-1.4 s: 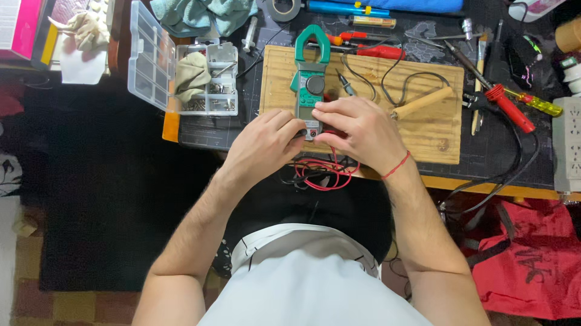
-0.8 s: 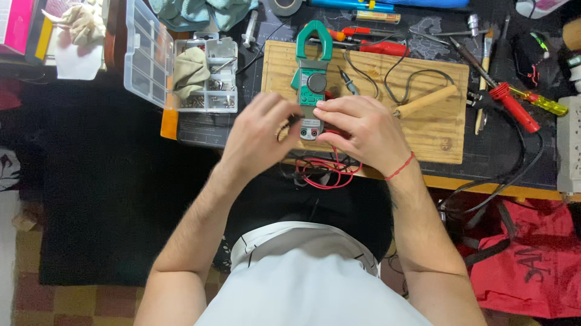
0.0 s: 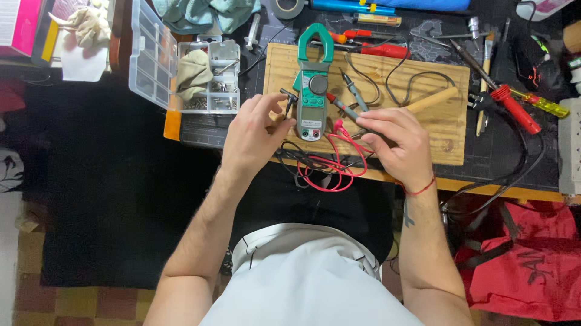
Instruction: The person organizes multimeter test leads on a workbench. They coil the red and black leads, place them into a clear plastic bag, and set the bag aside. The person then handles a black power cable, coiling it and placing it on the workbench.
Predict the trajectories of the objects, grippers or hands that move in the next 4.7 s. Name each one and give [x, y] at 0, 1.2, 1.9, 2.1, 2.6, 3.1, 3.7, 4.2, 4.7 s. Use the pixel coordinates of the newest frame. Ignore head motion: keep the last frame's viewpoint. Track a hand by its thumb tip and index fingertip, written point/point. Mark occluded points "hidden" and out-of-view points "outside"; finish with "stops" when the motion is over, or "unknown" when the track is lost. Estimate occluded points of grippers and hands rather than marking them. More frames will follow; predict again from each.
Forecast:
red test lead: [336, 158] [345, 99] [354, 95] [350, 99] [353, 102] [375, 91] [371, 100] [356, 106] [347, 106]
black test lead: [304, 158] [318, 145] [307, 137] [304, 133] [305, 135] [344, 156] stops
left hand: [291, 124]/[285, 101] [303, 137]/[314, 136] [273, 129]/[296, 126] [271, 122]/[287, 104] [268, 133]/[285, 93] [315, 126]/[320, 95] [355, 100]/[357, 97] [345, 100]/[356, 91] [345, 108]/[354, 104]
right hand: [362, 135]/[357, 122] [386, 79]/[381, 77] [382, 69]/[383, 55] [355, 103]/[369, 62] [384, 83]/[381, 71] [414, 72]/[414, 62] [393, 88]/[391, 73] [378, 101]/[379, 97] [365, 93]/[365, 89]

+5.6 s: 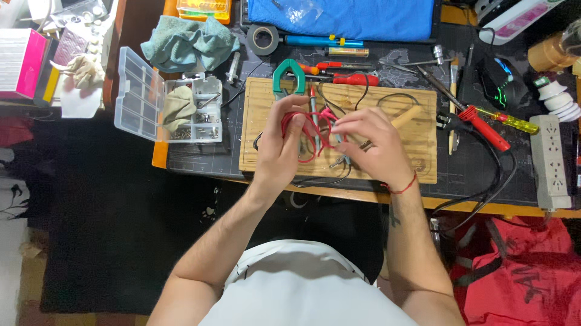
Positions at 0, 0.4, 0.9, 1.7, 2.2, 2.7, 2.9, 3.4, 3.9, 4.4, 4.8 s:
red test lead: [309, 129] [316, 136] [302, 150] [306, 149] [311, 145] [305, 137] [305, 137] [307, 128] [295, 124] [275, 123] [276, 124]
black test lead: [313, 179] [313, 179] [313, 179] [313, 179] [313, 179] [313, 179] [313, 179] [313, 179] [313, 179] [313, 179] [271, 166]
green clamp multimeter: [289, 89] [289, 89] [289, 89] [289, 89] [289, 89] [289, 89] [289, 89] [289, 89] [284, 111] [265, 109] [264, 108]
left hand: [299, 116]/[308, 101] [301, 114]/[315, 105] [302, 122]/[309, 99] [300, 121]/[318, 107] [323, 128]/[331, 111] [310, 117]/[323, 104] [315, 121]/[325, 104] [287, 125]/[271, 84] [297, 149]/[278, 101] [276, 145]/[254, 100] [264, 136]/[248, 106]
right hand: [332, 145]/[333, 130] [324, 152]/[325, 149] [329, 134]/[332, 125] [345, 131]/[348, 113] [317, 130]/[322, 122] [300, 157]/[308, 138] [300, 157]/[314, 136] [311, 135]/[320, 121] [306, 132]/[305, 117] [300, 121]/[304, 96] [285, 132]/[295, 109]

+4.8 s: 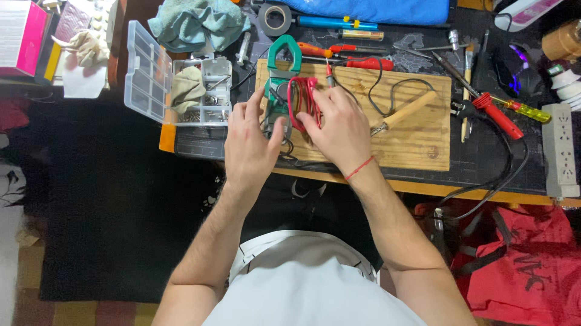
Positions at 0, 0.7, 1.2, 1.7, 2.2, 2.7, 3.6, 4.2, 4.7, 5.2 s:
red test lead: [304, 101] [324, 100] stops
black test lead: [289, 149] [306, 143] [333, 130] [326, 123] [327, 128] [330, 123] [340, 118] [326, 124] [329, 123] [331, 122]
left hand: [279, 119]/[263, 88] [292, 103]/[306, 87] [315, 118]/[323, 77] [312, 108]/[329, 86] [319, 113]/[341, 90] [322, 106]/[334, 87] [334, 135]/[327, 111] [323, 123]/[333, 107] [316, 119]/[329, 106] [310, 115]/[324, 107]
right hand: [299, 116]/[310, 92] [295, 163]/[297, 147] [342, 123]/[340, 117] [330, 156]/[331, 125] [333, 121]/[325, 113] [314, 152]/[326, 113] [335, 117]/[338, 96] [327, 123]/[329, 119] [338, 123]/[341, 96] [337, 121]/[344, 98]

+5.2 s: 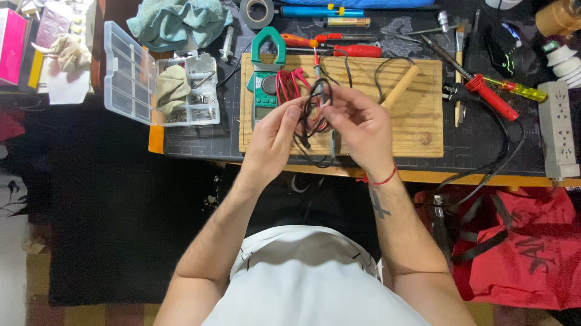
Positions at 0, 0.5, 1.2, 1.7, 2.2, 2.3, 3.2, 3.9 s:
black test lead: [314, 113] [326, 111] [305, 114] [310, 113] [289, 106] [288, 105] [302, 113] [303, 112]
left hand: [293, 107]/[308, 98] [286, 113]/[297, 106] [291, 112]/[294, 104] [293, 115]/[298, 105] [290, 107]/[290, 95] [290, 105]/[287, 90] [290, 109]/[303, 114] [297, 109]/[307, 97]
right hand: [323, 112]/[329, 89] [340, 100]/[341, 87] [324, 109]/[324, 95] [326, 108]/[325, 101] [304, 137]/[313, 96] [296, 166]/[307, 95] [310, 143]/[316, 116] [310, 137]/[318, 124]

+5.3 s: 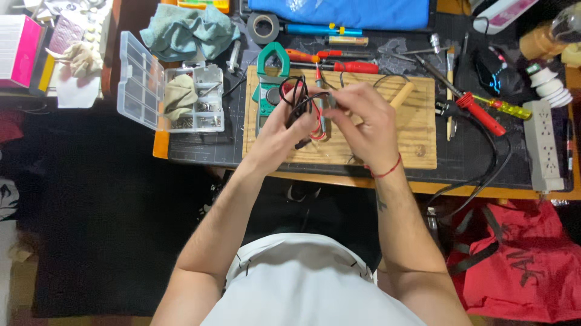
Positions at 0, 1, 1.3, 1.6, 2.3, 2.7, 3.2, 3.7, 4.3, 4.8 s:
black test lead: [300, 104] [305, 107] [304, 117] [304, 114] [337, 104] [330, 108] [355, 110] [344, 115] [329, 110] [327, 109]
left hand: [319, 114]/[324, 83] [308, 97]/[322, 72] [313, 106]/[322, 80] [305, 100]/[295, 58] [307, 100]/[313, 74] [316, 119]/[320, 101] [307, 119]/[321, 113] [327, 136]/[324, 122] [311, 133]/[312, 121] [306, 131]/[310, 126]
right hand: [323, 109]/[326, 92] [306, 129]/[310, 129] [306, 135]/[307, 133] [308, 131]/[306, 123] [340, 107]/[339, 101] [328, 115]/[328, 104] [359, 110]/[359, 100] [352, 116]/[351, 111] [331, 111]/[334, 99] [340, 104]/[342, 89]

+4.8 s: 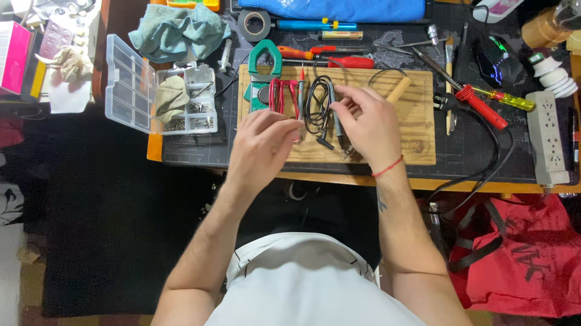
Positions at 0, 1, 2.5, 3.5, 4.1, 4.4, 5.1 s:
red test lead: [287, 98] [288, 113] stops
clear plastic bag: outside outside [295, 94] [307, 62] [304, 52] [305, 41] [259, 35]
left hand: [298, 132]/[301, 127] [248, 108]/[261, 98] [260, 101]/[244, 59] [281, 36]/[290, 21] [278, 41]/[285, 21] [296, 56]/[283, 23] [237, 40]/[241, 22]
right hand: [332, 104]/[334, 88] [298, 59]/[290, 56] [335, 92]/[336, 94] [347, 66]/[316, 55] [342, 67]/[316, 61] [344, 68]/[318, 64] [332, 71]/[317, 76]

